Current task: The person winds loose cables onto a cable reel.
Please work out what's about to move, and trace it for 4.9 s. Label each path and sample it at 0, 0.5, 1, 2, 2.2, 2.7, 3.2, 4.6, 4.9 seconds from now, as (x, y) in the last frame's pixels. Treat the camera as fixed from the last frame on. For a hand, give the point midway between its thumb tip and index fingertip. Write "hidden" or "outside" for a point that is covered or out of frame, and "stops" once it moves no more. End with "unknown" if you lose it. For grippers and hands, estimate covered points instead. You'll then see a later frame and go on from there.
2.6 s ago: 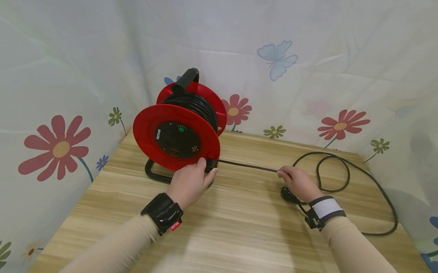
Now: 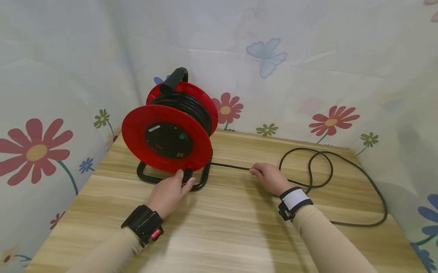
black power cable with plug: (280, 165) (280, 166) (278, 166) (276, 167) (274, 167) (272, 167) (268, 168) (264, 168) (264, 162)
left hand: (193, 180) (191, 182) (187, 181) (181, 179) (180, 179) (176, 181) (172, 180) (159, 175) (159, 175)
right hand: (253, 171) (251, 170) (246, 169) (238, 172) (235, 171) (233, 172) (229, 172) (221, 170) (240, 168)

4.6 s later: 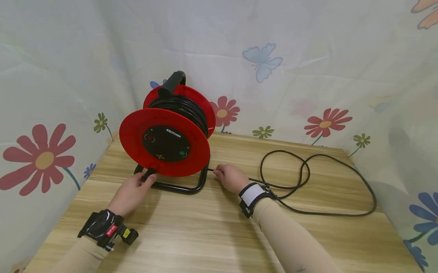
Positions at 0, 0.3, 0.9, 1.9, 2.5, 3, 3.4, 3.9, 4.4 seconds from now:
black power cable with plug: (261, 170) (262, 164) (295, 168) (300, 172) (295, 171) (291, 172) (287, 172) (283, 171) (278, 171)
left hand: (157, 179) (157, 179) (158, 178) (155, 178) (150, 175) (147, 171) (144, 169) (139, 165) (136, 160)
right hand: (219, 172) (237, 170) (301, 170) (304, 176) (299, 175) (294, 175) (290, 174) (284, 173) (280, 173)

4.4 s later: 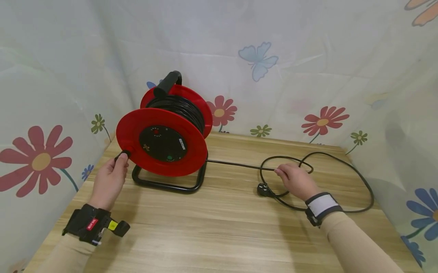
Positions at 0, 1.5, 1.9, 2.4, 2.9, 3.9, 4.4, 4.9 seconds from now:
black power cable with plug: (276, 170) (298, 171) (298, 170) (297, 170) (294, 172) (285, 172) (283, 172) (281, 172)
left hand: (133, 160) (129, 143) (130, 139) (133, 135) (136, 133) (145, 129) (149, 129) (152, 132)
right hand: (278, 172) (259, 174) (254, 174) (249, 174) (246, 174) (238, 175) (235, 175) (231, 175)

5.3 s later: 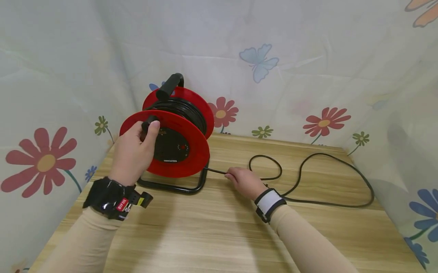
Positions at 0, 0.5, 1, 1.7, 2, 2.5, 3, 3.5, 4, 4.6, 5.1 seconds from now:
black power cable with plug: (281, 173) (280, 173) (287, 169) (298, 167) (298, 167) (294, 169) (288, 171) (283, 171) (277, 172) (273, 173) (268, 173)
left hand: (160, 132) (164, 132) (164, 132) (163, 133) (164, 133) (169, 133) (175, 135) (184, 139) (190, 143) (198, 149) (203, 155)
right hand: (229, 176) (228, 176) (256, 174) (305, 171) (305, 172) (300, 173) (293, 175) (289, 175) (283, 176) (276, 176) (271, 176)

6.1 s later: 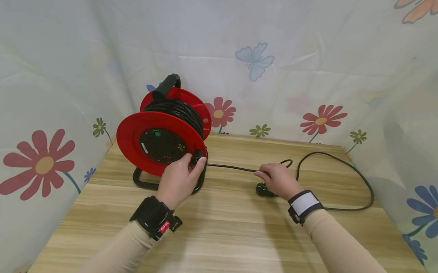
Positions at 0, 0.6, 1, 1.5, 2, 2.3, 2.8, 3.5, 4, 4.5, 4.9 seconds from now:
black power cable with plug: (257, 171) (254, 172) (253, 171) (250, 172) (247, 171) (255, 169) (281, 168) (300, 166) (304, 167) (300, 171) (290, 172)
left hand: (204, 165) (204, 170) (204, 171) (204, 173) (203, 175) (203, 175) (203, 175) (203, 175) (202, 175) (200, 179) (193, 183)
right hand: (260, 174) (254, 174) (254, 174) (251, 173) (248, 173) (255, 172) (286, 171) (310, 171) (310, 170) (304, 175) (293, 176)

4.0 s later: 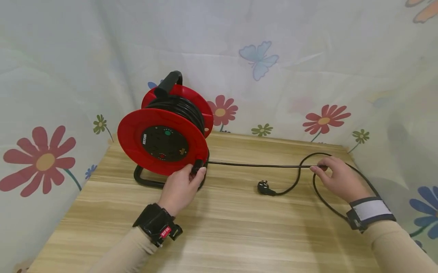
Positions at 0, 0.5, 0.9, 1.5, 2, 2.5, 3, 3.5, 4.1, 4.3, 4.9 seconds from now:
black power cable with plug: (307, 166) (302, 171) (293, 171) (286, 173) (279, 174) (276, 175) (271, 175) (266, 176) (261, 176) stops
left hand: (204, 174) (201, 178) (195, 182) (188, 184) (180, 184) (178, 184) (171, 184) (167, 183) (163, 179) (162, 178) (158, 176)
right hand: (313, 169) (306, 174) (296, 176) (287, 176) (278, 177) (276, 178) (270, 177) (266, 178) (261, 178) stops

